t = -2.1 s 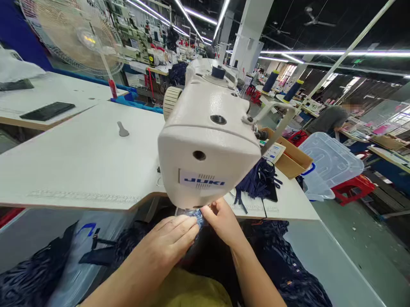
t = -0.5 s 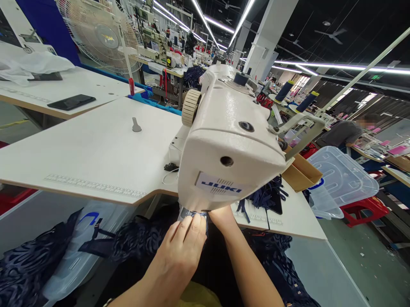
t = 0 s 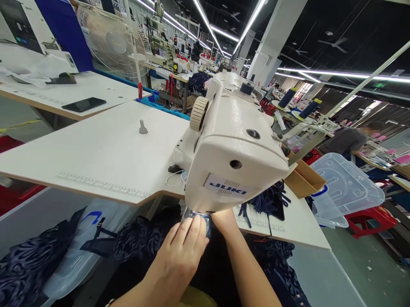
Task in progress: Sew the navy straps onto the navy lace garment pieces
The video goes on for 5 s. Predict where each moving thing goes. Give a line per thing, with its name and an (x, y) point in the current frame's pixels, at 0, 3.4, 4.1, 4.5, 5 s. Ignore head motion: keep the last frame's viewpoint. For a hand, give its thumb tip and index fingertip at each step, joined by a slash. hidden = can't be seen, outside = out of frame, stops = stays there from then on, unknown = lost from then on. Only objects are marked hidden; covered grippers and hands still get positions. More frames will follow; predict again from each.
navy lace garment piece: (202, 223) (189, 257) (193, 286) (197, 286) (203, 283)
navy strap: hidden (241, 227) (206, 251) (207, 252) (220, 250)
left hand: (205, 236)/(205, 220) (177, 241)/(181, 229) (196, 252)/(202, 253) (199, 262)/(200, 269) (199, 261)/(196, 261)
right hand: (206, 198)/(202, 188) (251, 223)/(246, 223) (209, 249)/(203, 249) (210, 246)/(209, 249) (215, 252)/(213, 241)

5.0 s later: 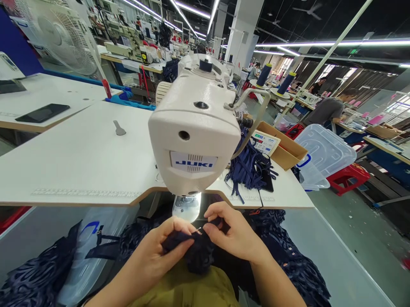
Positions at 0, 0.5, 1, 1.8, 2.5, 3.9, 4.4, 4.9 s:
navy lace garment piece: (197, 253) (190, 243) (189, 247) (182, 237) (197, 224) stops
navy strap: (210, 225) (211, 218) (217, 233) (199, 209) (197, 199) hidden hidden hidden
left hand: (191, 238)/(190, 239) (193, 234)/(192, 236) (189, 236)/(191, 234) (180, 230)/(169, 217) (184, 226)/(195, 214) (186, 222)/(196, 210) (189, 220)/(198, 206) (189, 221)/(197, 210)
right hand: (205, 227)/(202, 218) (201, 235)/(200, 225) (202, 232)/(203, 239) (193, 218)/(190, 217) (201, 193)/(199, 194) (200, 190)/(194, 191) (197, 186)/(191, 187) (197, 185)/(191, 186)

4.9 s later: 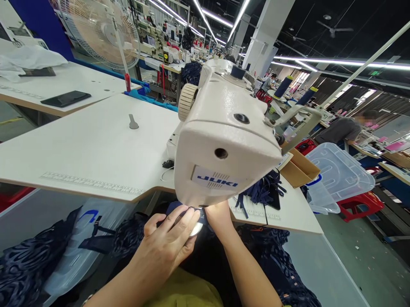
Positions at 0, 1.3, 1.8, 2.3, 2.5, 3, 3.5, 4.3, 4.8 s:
navy lace garment piece: (202, 239) (195, 237) (177, 242) (203, 249) (205, 250) (206, 245) (203, 256) (195, 250) (197, 240)
left hand: (193, 234)/(202, 222) (184, 234)/(198, 231) unknown

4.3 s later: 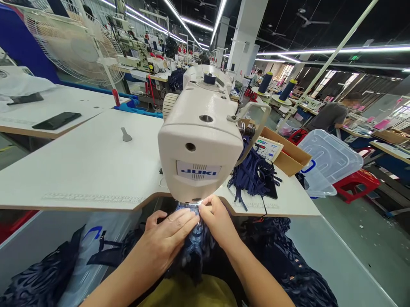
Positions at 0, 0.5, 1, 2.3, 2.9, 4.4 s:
navy lace garment piece: (196, 243) (197, 234) (199, 231) (200, 228) (196, 235) (197, 236)
left hand: (180, 232)/(199, 221) (180, 223)/(195, 214) (177, 222)/(195, 211) (189, 223)/(194, 212) (182, 236)/(200, 220) (182, 232)/(193, 214)
right hand: (201, 206)/(203, 207) (205, 199)/(204, 199) (205, 198)/(203, 199) (204, 198)/(202, 200) (204, 205)/(204, 204) (205, 202)/(204, 204)

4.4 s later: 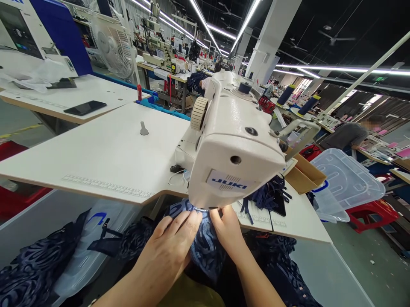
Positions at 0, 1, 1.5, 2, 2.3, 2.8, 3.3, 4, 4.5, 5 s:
navy lace garment piece: (205, 243) (233, 262) (221, 261) (209, 259) (201, 258) (195, 263) (191, 263) (194, 262) (195, 259) (202, 258)
navy strap: hidden hidden (270, 191) (268, 195) (260, 218) (232, 207) (226, 207) (227, 204) (211, 210) hidden
right hand: (214, 208)/(214, 210) (237, 229)/(235, 222) (267, 194)/(266, 192) (271, 200)/(264, 199) (256, 242)/(253, 242) (219, 213)/(215, 210) (210, 215)/(214, 214) (213, 212)/(215, 209) (213, 208)/(216, 208) (209, 199)/(207, 194)

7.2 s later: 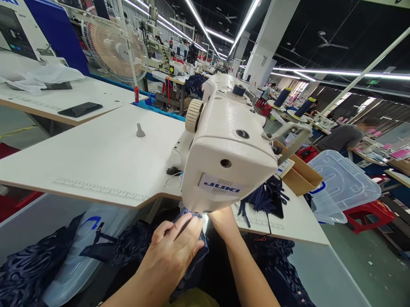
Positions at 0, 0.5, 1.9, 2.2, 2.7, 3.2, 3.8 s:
navy lace garment piece: (197, 260) (197, 260) (200, 261) (198, 285) (199, 256) (204, 251) (204, 245)
left hand: (199, 236)/(206, 223) (202, 235)/(207, 221) (198, 243)/(209, 231) (197, 274)/(196, 285) (187, 244)/(207, 230) (189, 238)/(206, 225) (191, 237)/(202, 222)
right hand: (205, 204)/(200, 201) (206, 202)/(198, 197) (210, 245)/(206, 250) (207, 257)/(203, 258) (204, 218)/(208, 221) (211, 213)/(211, 214) (213, 215)/(211, 218)

